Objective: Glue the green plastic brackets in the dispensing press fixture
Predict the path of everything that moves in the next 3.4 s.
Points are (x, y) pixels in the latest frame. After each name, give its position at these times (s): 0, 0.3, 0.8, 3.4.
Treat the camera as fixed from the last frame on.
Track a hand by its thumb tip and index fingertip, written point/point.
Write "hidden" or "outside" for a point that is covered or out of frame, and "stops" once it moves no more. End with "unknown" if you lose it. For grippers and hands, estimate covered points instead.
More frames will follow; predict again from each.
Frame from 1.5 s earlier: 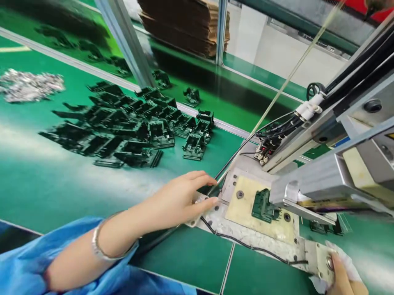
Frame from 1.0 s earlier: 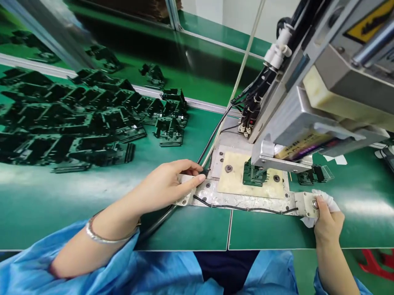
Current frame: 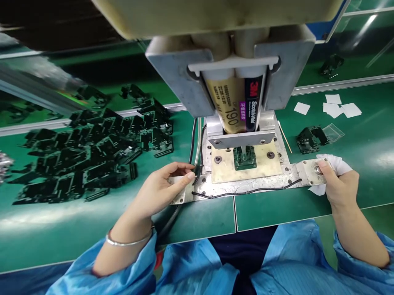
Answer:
green plastic bracket: (244, 157) (244, 157) (243, 154) (144, 63)
green plastic bracket: (135, 93) (135, 93) (135, 93) (194, 146)
left hand: (198, 172)/(193, 170) (196, 173)/(191, 170) (248, 168)/(239, 142) (155, 143)/(173, 123)

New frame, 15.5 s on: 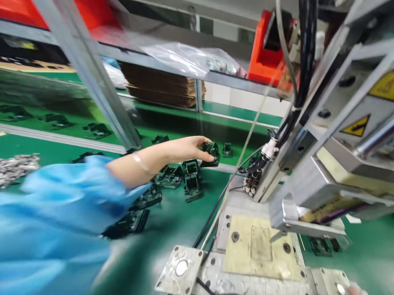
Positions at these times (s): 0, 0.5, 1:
green plastic bracket: (211, 153) (266, 265) (268, 241)
left hand: (218, 158)/(214, 149) (279, 280)/(266, 247) (252, 253)/(242, 214)

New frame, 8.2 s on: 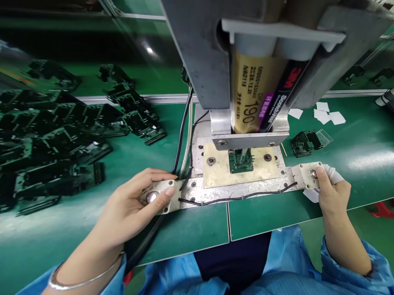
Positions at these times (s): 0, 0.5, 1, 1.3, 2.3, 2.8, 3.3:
green plastic bracket: (241, 160) (241, 160) (241, 160) (241, 160) (164, 66) (175, 74) (175, 74)
green plastic bracket: (114, 76) (114, 76) (114, 76) (114, 76) (114, 76) (111, 50) (210, 191)
left hand: (172, 187)/(174, 182) (172, 186)/(173, 182) (190, 181)/(179, 159) (240, 176)/(227, 141) (171, 55)/(166, 52) (132, 47)/(122, 42) (215, 193)/(221, 170)

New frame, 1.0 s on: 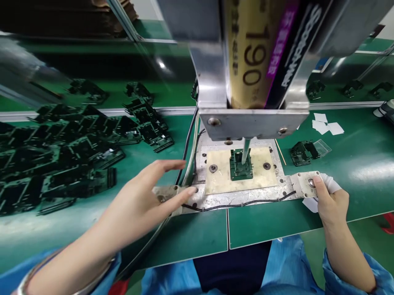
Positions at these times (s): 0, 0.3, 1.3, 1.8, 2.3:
green plastic bracket: (241, 165) (241, 165) (176, 84) (185, 89) (185, 89)
green plastic bracket: (139, 91) (139, 91) (139, 91) (134, 72) (211, 196)
left hand: (193, 186)/(184, 166) (240, 183)/(229, 149) (183, 75)/(178, 71) (151, 69)/(143, 65) (216, 197)/(222, 177)

